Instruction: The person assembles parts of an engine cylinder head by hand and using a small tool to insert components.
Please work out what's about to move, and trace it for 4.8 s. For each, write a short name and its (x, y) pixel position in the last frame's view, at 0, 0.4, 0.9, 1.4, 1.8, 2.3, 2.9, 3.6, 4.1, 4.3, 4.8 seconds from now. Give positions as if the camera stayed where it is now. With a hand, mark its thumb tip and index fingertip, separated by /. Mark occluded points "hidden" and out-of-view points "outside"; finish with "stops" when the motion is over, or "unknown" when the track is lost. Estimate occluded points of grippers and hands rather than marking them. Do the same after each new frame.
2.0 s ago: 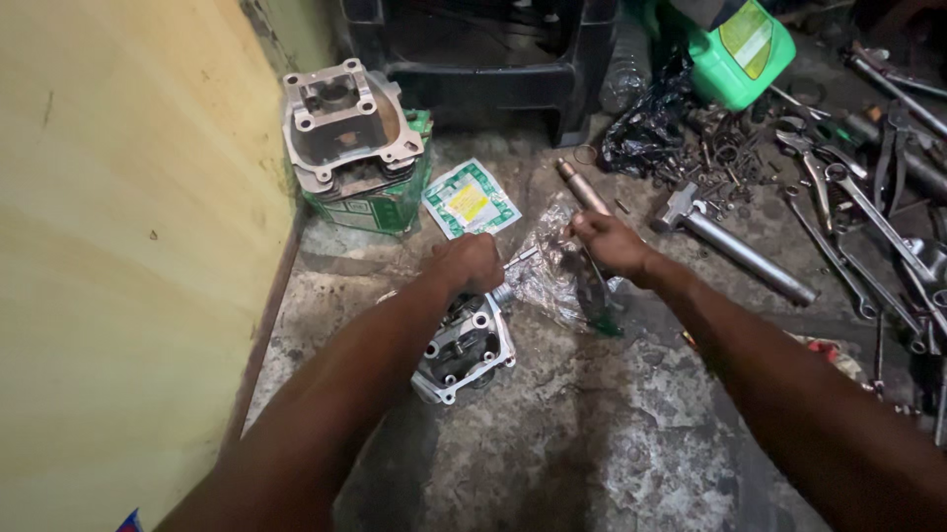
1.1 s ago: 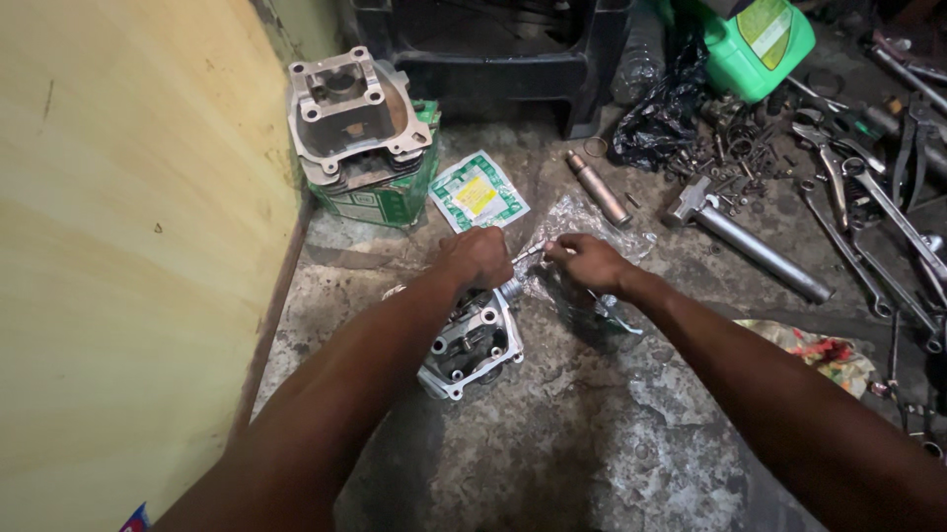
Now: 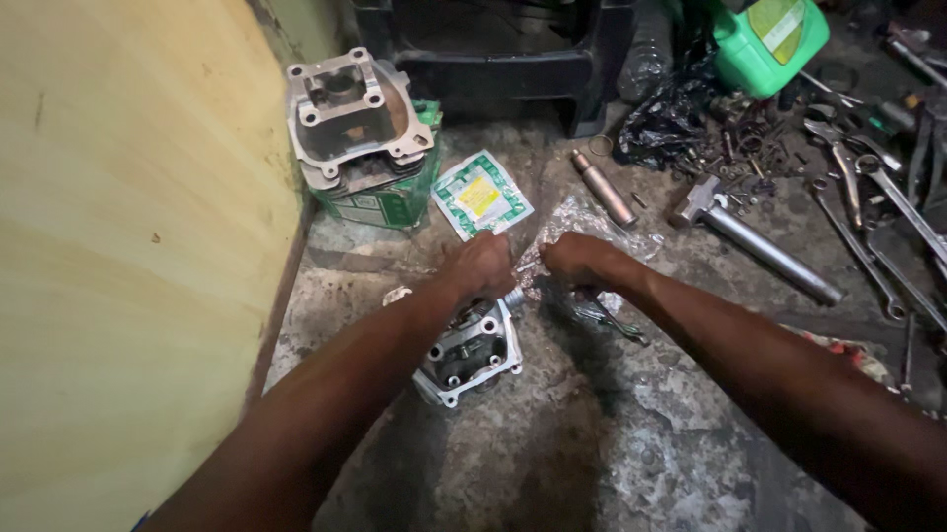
aluminium cylinder head with studs: (465, 341) (464, 341) (465, 342) (460, 345) (460, 344) (461, 346) (459, 343) (457, 338) (447, 313) (447, 317) (453, 333)
long bent-handle socket wrench: (596, 301) (602, 310) (561, 277) (559, 274) (555, 270) (569, 294) (595, 316) (588, 302) (589, 307) (585, 309) (594, 305)
left hand: (504, 277)/(499, 261) (502, 275)/(496, 270) (504, 276)/(496, 272) (507, 347)/(482, 261) (499, 334)/(462, 272) (499, 336)/(459, 271) (504, 335)/(466, 265) (473, 332)/(458, 253) (452, 296)/(457, 246) (450, 303)/(460, 250) (462, 320)/(461, 266)
right hand: (546, 257)/(563, 280) (561, 250)/(569, 255) (553, 282)/(560, 263) (551, 264)/(558, 252) (557, 276)/(562, 253) (564, 277)/(564, 250) (544, 239)/(550, 269) (545, 245)/(543, 266) (538, 237)/(538, 260) (534, 239)/(535, 251) (535, 239)/(536, 259)

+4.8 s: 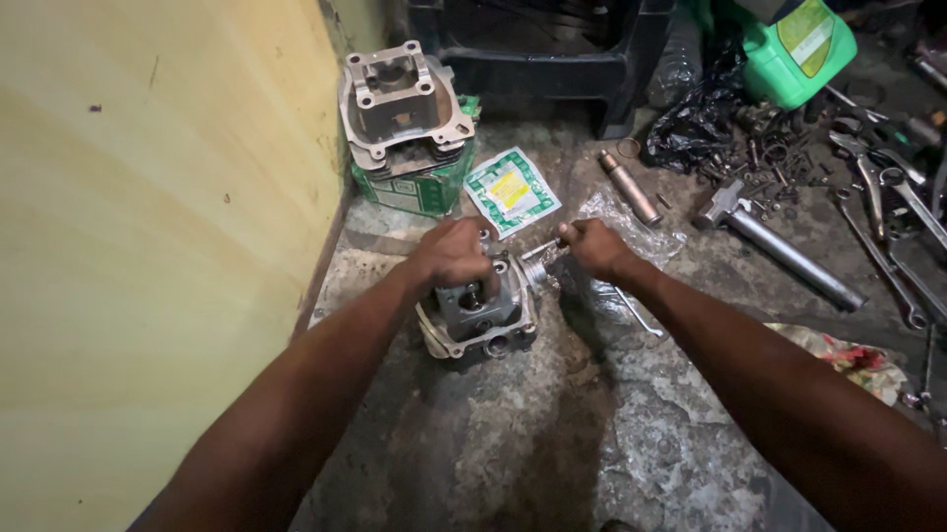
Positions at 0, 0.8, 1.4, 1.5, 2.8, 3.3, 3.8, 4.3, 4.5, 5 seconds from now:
aluminium cylinder head with studs: (478, 304) (483, 320) (482, 322) (480, 322) (465, 267) (468, 272) (476, 290) (484, 311) stops
long bent-handle socket wrench: (614, 290) (572, 261) (565, 259) (568, 259) (614, 285) (619, 283) (589, 261) (587, 278) stops
left hand: (488, 292)/(489, 243) (496, 308)/(469, 250) (494, 309)/(466, 257) (489, 303)/(467, 252) (473, 247)/(479, 237) (476, 250)/(481, 243) (497, 264)/(487, 249) (505, 286)/(467, 244) stops
right hand: (560, 223)/(560, 244) (561, 235)/(573, 249) (545, 256)/(571, 252) (549, 240)/(570, 249) (579, 220)/(582, 254) (575, 220)/(571, 245) (572, 230)/(586, 260) (568, 266)/(590, 267) (573, 253)/(593, 262) (578, 256)/(593, 277)

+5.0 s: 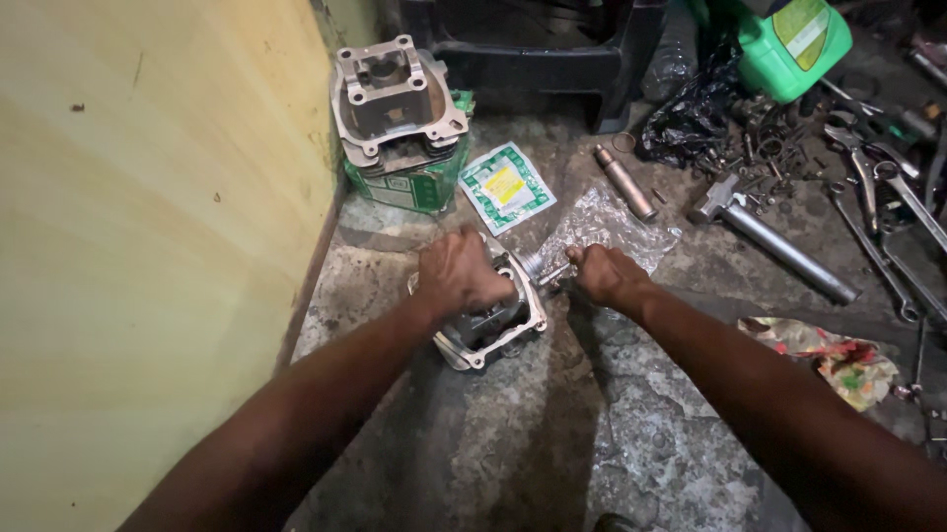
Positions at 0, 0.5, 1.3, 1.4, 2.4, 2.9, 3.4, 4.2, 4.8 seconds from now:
aluminium cylinder head with studs: (484, 307) (487, 311) (463, 267) (461, 266) (460, 259) (465, 268) (464, 264) (470, 277) (474, 297)
long bent-handle socket wrench: (583, 275) (589, 274) (626, 283) (626, 282) (615, 269) (578, 244) (589, 236) (601, 251) (604, 253)
left hand: (500, 284)/(463, 235) (504, 292)/(471, 252) (466, 245)/(465, 235) (464, 245)/(468, 236) (465, 236)/(472, 226) (488, 252)/(470, 244) (492, 254)/(454, 232) (492, 269)/(458, 248) (500, 280)/(456, 261)
right hand: (573, 250)/(588, 271) (563, 281)/(583, 265) (574, 212)/(567, 243) (574, 210)/(569, 239) (563, 204)/(561, 237) (562, 212)/(578, 230) (581, 221)/(589, 258) (620, 288)/(620, 274) (620, 278)/(621, 265)

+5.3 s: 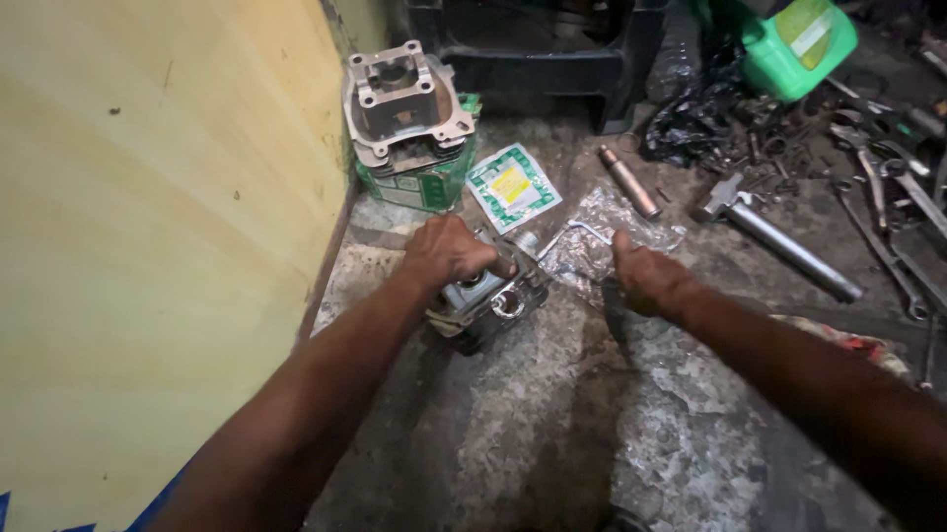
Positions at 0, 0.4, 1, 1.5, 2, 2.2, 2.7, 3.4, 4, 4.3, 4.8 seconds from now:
aluminium cylinder head with studs: (484, 293) (480, 293) (484, 294) (492, 302) (483, 292) (482, 290) (478, 283) (468, 281) (474, 294) (468, 295) (468, 300)
long bent-handle socket wrench: (611, 244) (610, 254) (628, 270) (609, 265) (595, 267) (589, 261) (595, 265) (580, 271) (581, 247) (583, 240) (574, 244)
left hand: (500, 265)/(463, 257) (504, 274)/(467, 263) (509, 277)/(462, 251) (517, 286)/(453, 234) (507, 279)/(468, 259) (506, 276)/(475, 256) (500, 274)/(471, 256) (490, 267)/(479, 246) (487, 284)/(469, 257) (481, 284)/(469, 247) (484, 286)/(468, 262)
right hand: (631, 274)/(627, 260) (599, 289)/(613, 262) (578, 218)/(575, 244) (561, 204)/(557, 228) (554, 208)/(548, 227) (550, 203)/(547, 222) (562, 209)/(554, 226) (555, 217)/(553, 233) (565, 222)/(551, 223) (554, 217)/(549, 224) (555, 226)/(564, 256)

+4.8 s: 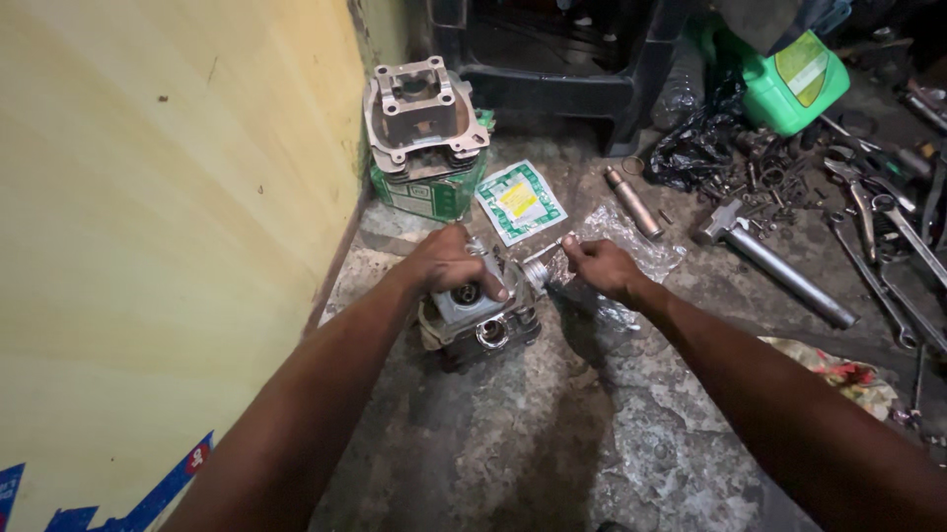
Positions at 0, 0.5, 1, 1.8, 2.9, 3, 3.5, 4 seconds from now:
aluminium cylinder head with studs: (478, 306) (475, 304) (479, 307) (482, 316) (491, 321) (490, 320) (497, 321) (501, 316)
long bent-handle socket wrench: (583, 257) (588, 264) (587, 252) (581, 236) (589, 250) (587, 249) (595, 270) (612, 285)
left hand: (496, 293)/(480, 269) (491, 287)/(472, 274) (492, 288)/(466, 274) (498, 295)/(453, 280) (511, 304)/(453, 253) (511, 301)/(451, 251) (513, 299)/(476, 265) (517, 295)/(480, 276)
right hand: (566, 238)/(572, 268) (591, 261)/(596, 283) (589, 246)/(591, 262) (584, 234)/(603, 256) (598, 263)/(600, 255) (602, 266)/(602, 257) (581, 297)/(594, 282) (562, 228)/(563, 245)

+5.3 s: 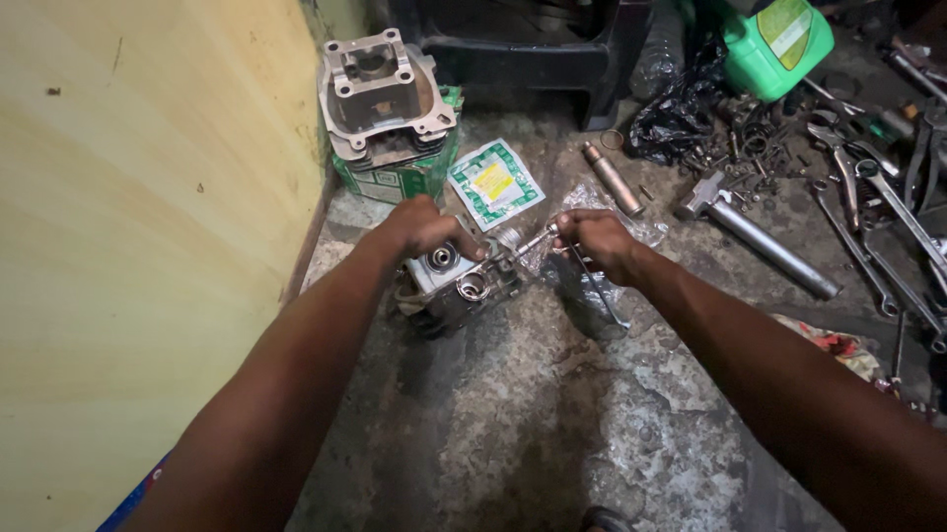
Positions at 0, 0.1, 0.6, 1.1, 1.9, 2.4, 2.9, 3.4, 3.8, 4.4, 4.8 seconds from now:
long bent-handle socket wrench: (590, 279) (593, 274) (604, 262) (571, 240) (582, 248) (576, 240) (578, 240) (581, 241) (596, 260) (676, 315) (675, 343)
left hand: (475, 255)/(444, 246) (477, 256)/(440, 242) (471, 259)/(432, 230) (513, 269)/(431, 197) (514, 271)/(431, 201) (511, 267)/(433, 215) (511, 259)/(432, 209) (511, 259)/(432, 211) (512, 257)/(435, 207) (511, 224)/(413, 198) (518, 219)/(445, 252)
right hand: (564, 224)/(554, 231) (560, 223)/(551, 225) (552, 216)/(558, 219) (546, 218)/(555, 225) (602, 274)/(585, 232) (589, 254)/(594, 248) (601, 270)/(591, 239) (574, 287)/(593, 238) (542, 214)/(548, 223) (624, 256)/(619, 271) (623, 282)/(628, 263)

